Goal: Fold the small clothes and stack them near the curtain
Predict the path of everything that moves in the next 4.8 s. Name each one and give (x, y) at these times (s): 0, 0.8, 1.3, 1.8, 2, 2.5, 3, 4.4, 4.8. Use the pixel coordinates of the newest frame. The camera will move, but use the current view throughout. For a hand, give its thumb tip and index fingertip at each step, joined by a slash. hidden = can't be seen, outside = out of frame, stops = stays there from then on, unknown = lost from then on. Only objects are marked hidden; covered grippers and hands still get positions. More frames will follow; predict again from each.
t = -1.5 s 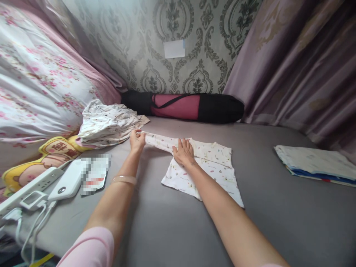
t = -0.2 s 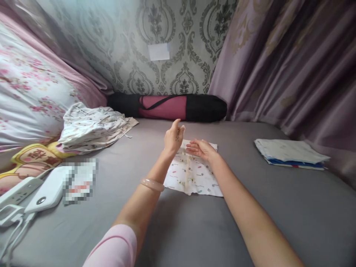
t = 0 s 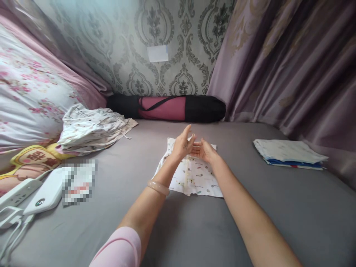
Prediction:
left hand: (193, 136)/(190, 126) (169, 148)/(173, 141) (169, 147)/(172, 140) (178, 144)/(181, 140) (178, 146)/(179, 140) (180, 148)/(176, 142) (180, 149)/(174, 142) (171, 176)/(170, 162) (164, 184)/(167, 170)
right hand: (201, 138)/(192, 144) (198, 147)/(199, 143) (203, 150)/(202, 146) (181, 153)/(180, 143) (180, 154)/(180, 145) (185, 153)/(188, 144) (193, 153)/(194, 146) (208, 187)/(202, 173) (212, 195)/(206, 180)

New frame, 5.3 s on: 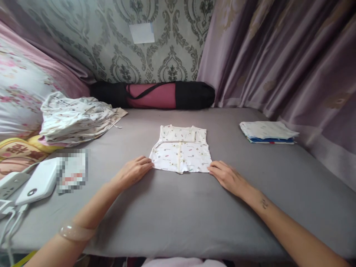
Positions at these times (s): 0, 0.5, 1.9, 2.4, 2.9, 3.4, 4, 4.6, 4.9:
small white patterned baby shirt: (181, 149) (181, 149) (183, 162) (184, 150) stops
left hand: (151, 168)/(155, 168) (151, 163)/(155, 162) (152, 177)/(156, 176) (158, 147)/(160, 146) (164, 140)/(164, 142) (180, 141)/(176, 140) (179, 138)/(183, 139) (181, 140)/(183, 139) (179, 143)/(184, 144)
right hand: (212, 172)/(207, 173) (213, 166)/(207, 167) (221, 179)/(215, 180) (217, 151)/(212, 151) (209, 143)/(205, 144) (191, 142)/(192, 142) (193, 140)/(185, 140) (191, 141)/(185, 131) (190, 142)/(184, 133)

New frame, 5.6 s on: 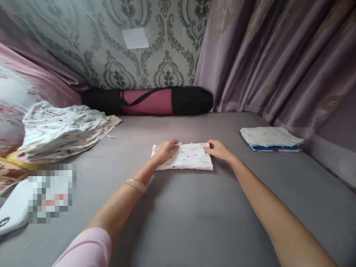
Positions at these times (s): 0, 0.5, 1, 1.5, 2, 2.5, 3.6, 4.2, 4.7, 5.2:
left hand: (178, 146)/(180, 144) (166, 142)/(164, 139) (157, 151)/(155, 153) (152, 148)/(150, 149) (175, 157)/(177, 152) (173, 159)/(171, 148) (180, 155)/(177, 145) (178, 154)/(176, 145) (181, 156)/(179, 148) (170, 155)/(166, 146)
right hand: (204, 149)/(205, 150) (207, 148)/(208, 146) (177, 159)/(177, 151) (177, 157)/(181, 148) (176, 162)/(176, 152) (187, 159)/(189, 149) (186, 157)/(184, 146) (183, 156)/(182, 146) (186, 156)/(186, 147) (195, 155)/(197, 145)

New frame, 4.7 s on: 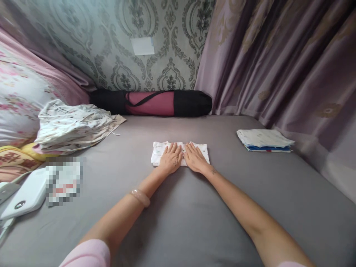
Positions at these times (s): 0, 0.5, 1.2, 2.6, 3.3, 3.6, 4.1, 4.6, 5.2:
small white patterned baby shirt: (181, 154) (181, 154) (180, 155) (181, 154) (182, 131) (181, 154) (180, 163) stops
left hand: (181, 153)/(179, 146) (171, 152)/(167, 144) (160, 155)/(157, 146) (162, 143)/(161, 143) (157, 123)/(157, 120) (157, 151)/(158, 151) (151, 174)/(160, 172) (170, 160)/(177, 151) (174, 161)/(171, 152)
right hand: (186, 153)/(186, 145) (194, 152)/(196, 144) (202, 158)/(202, 147) (202, 144)/(198, 145) (209, 126)/(205, 126) (209, 152)/(204, 152) (209, 172)/(205, 173) (179, 161)/(177, 150) (179, 161)/(180, 151)

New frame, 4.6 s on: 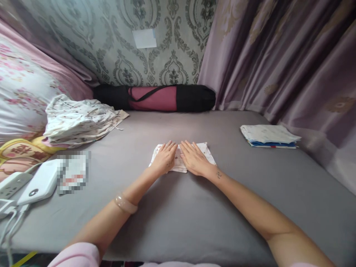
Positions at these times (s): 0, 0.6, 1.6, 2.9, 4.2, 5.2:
left hand: (173, 155)/(179, 145) (176, 155)/(174, 146) (173, 153)/(168, 143) (170, 144)/(169, 138) (169, 159)/(168, 148) (159, 153)/(156, 154)
right hand: (181, 155)/(179, 145) (181, 155)/(182, 145) (195, 150)/(195, 142) (178, 158)/(179, 147) (195, 157)/(196, 147) (208, 152)/(209, 155)

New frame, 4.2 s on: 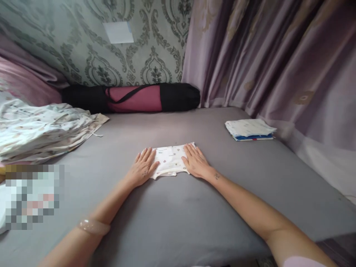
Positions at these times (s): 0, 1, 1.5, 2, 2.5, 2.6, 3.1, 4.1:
small white patterned baby shirt: (171, 160) (171, 162) (172, 162) (195, 155) (267, 134) (272, 130) (269, 121) (249, 125)
left hand: (158, 162)/(155, 151) (146, 158)/(143, 158) (152, 160)/(144, 160) unknown
right hand: (184, 157)/(185, 147) (197, 151)/(198, 154) (194, 153)/(194, 151) (207, 148)/(207, 146) (268, 132)/(268, 128) (275, 127)/(272, 125) (282, 119)/(272, 116) (254, 121)/(253, 121)

